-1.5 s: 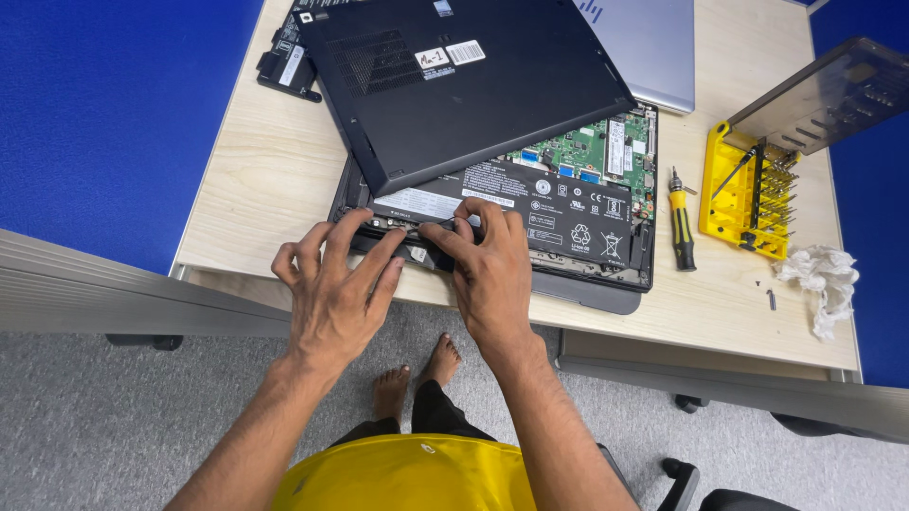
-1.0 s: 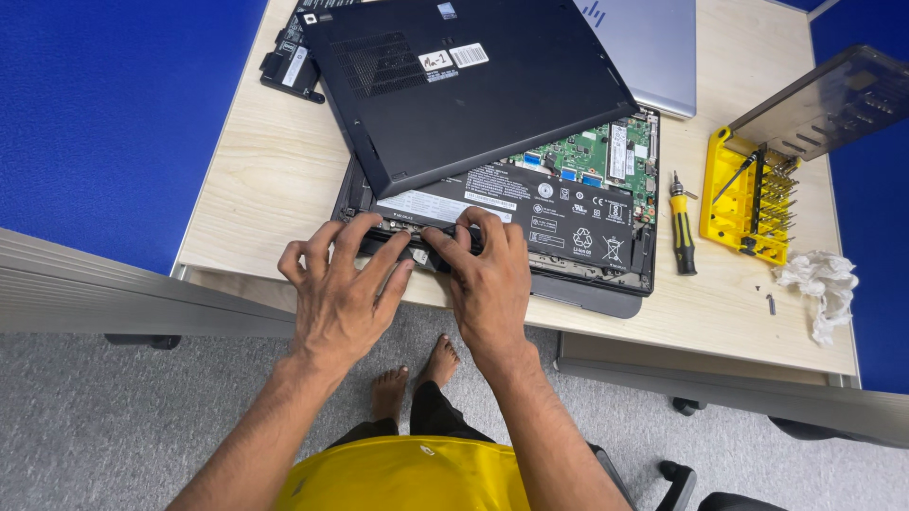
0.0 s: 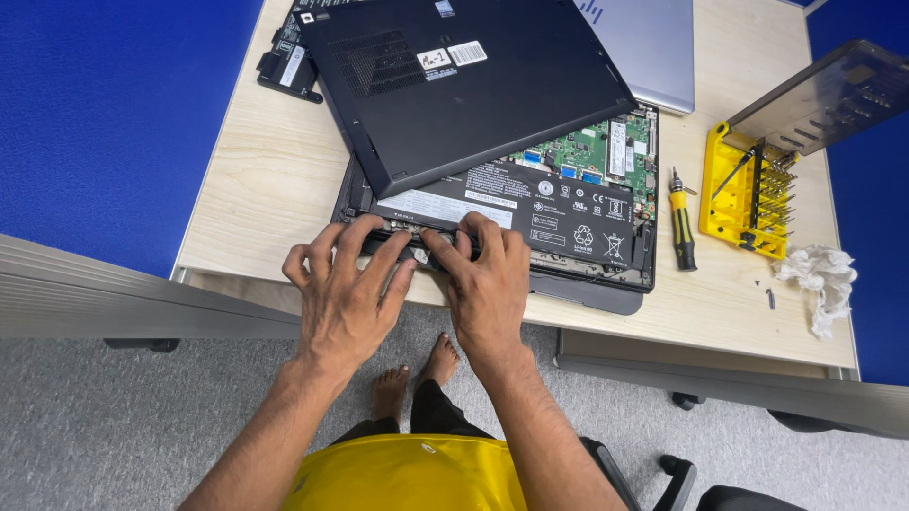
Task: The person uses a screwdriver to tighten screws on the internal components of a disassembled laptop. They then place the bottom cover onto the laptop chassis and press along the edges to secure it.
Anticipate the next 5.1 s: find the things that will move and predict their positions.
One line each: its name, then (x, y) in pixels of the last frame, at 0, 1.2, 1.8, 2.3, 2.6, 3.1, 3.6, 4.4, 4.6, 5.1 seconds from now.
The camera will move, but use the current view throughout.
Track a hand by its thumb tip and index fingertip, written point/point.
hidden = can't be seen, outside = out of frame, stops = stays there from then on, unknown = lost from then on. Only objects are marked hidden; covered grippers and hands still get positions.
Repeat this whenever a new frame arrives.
thin black laptop cable: (418, 236) (420, 232) (405, 244) (415, 245) (421, 245) (448, 244) stops
left hand: (409, 274)/(403, 242) (397, 277)/(398, 239) (386, 291)/(390, 249) (396, 293)/(402, 253) (401, 295)/(408, 253) (420, 286)/(428, 246) (429, 288)/(438, 247) (413, 295)/(438, 254) (411, 297)/(437, 256) (412, 289)/(437, 252)
right hand: (435, 266)/(428, 230) (442, 253)/(436, 221) (430, 273)/(418, 241) (434, 267)/(423, 242) (443, 268)/(430, 242) (464, 275)/(460, 242) (465, 278)/(461, 246) stops

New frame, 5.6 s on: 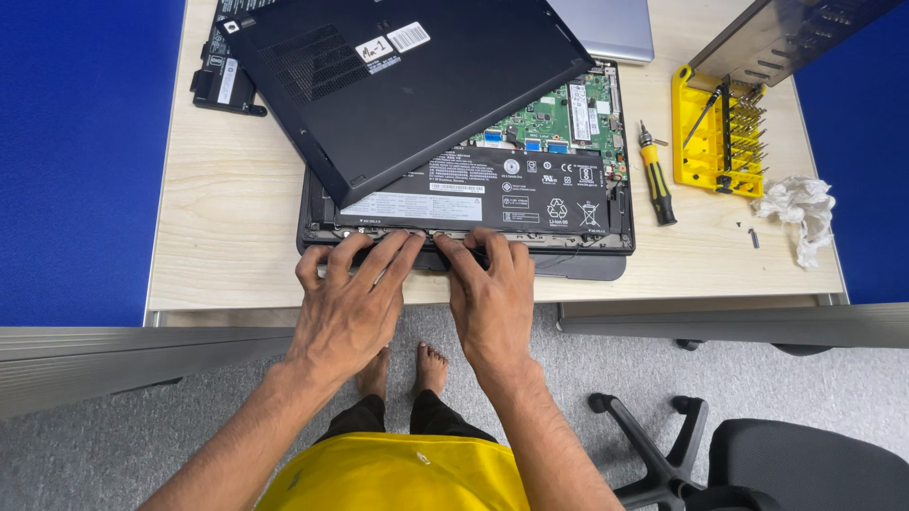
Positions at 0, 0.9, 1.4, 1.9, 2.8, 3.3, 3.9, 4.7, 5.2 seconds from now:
right hand: (455, 269)/(442, 235) (458, 272)/(444, 230) (447, 280)/(431, 234) (441, 284)/(429, 239) (430, 287)/(435, 236) (428, 288)/(435, 236) (451, 264)/(437, 231) (465, 258)/(447, 227) (455, 268)/(443, 230)

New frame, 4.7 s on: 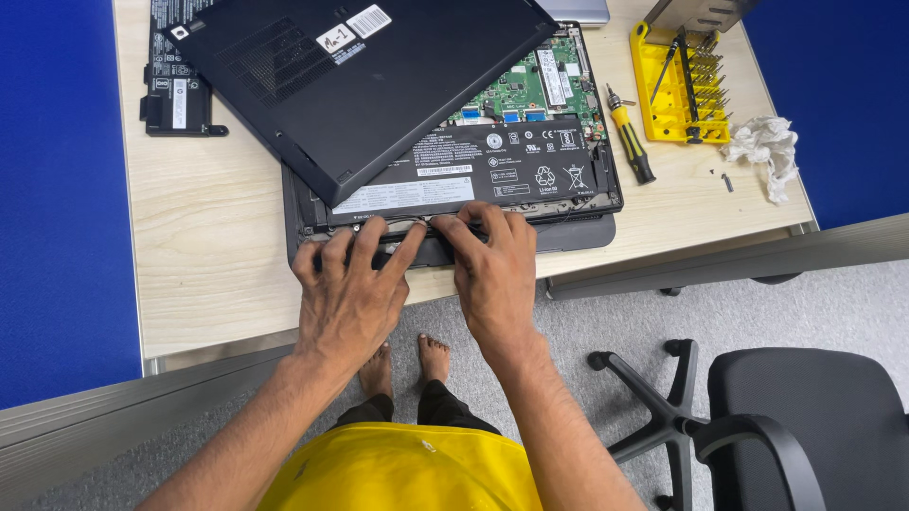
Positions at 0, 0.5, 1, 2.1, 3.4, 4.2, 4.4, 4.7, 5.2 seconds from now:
thin black laptop cable: (426, 220) (426, 219) (425, 220) (438, 215) (510, 218) (538, 214) (552, 210) (564, 207) (554, 212)
left hand: (399, 280)/(419, 237) (394, 279)/(415, 234) (392, 281)/(411, 233) (421, 280)/(429, 225) (458, 287)/(481, 237) (519, 281)/(533, 228) (529, 281)/(543, 224) (532, 279)/(543, 223) (523, 279)/(539, 224)
right hand: (460, 246)/(438, 218) (451, 258)/(434, 221) (455, 260)/(434, 221) (462, 255)/(441, 219) (558, 233)/(551, 216) (568, 229)/(556, 208) (584, 222)/(585, 206) (613, 217)/(610, 199) (571, 222)/(575, 209)

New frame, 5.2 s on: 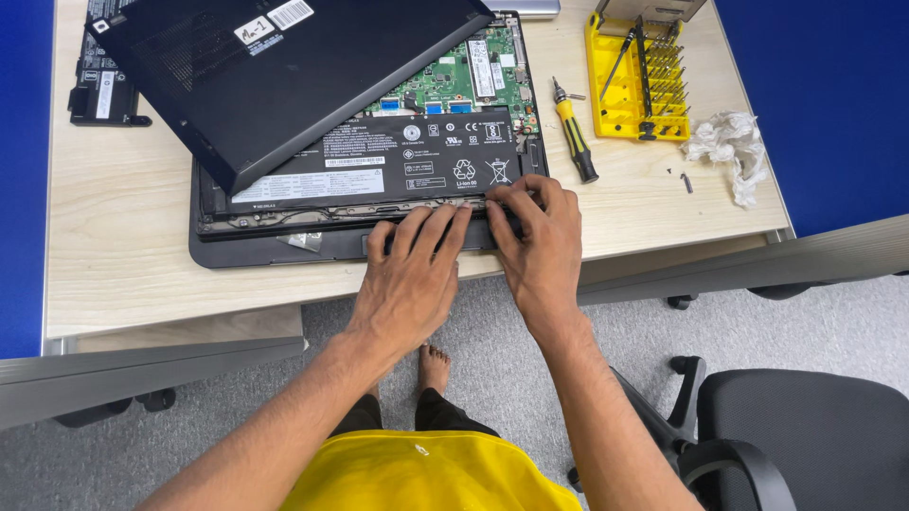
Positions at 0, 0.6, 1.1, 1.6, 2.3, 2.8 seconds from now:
right hand: (491, 210)/(495, 196) (484, 217)/(487, 203) (486, 215)/(488, 199) (502, 226)/(479, 201) (494, 226)/(474, 200) (494, 221)/(487, 199)

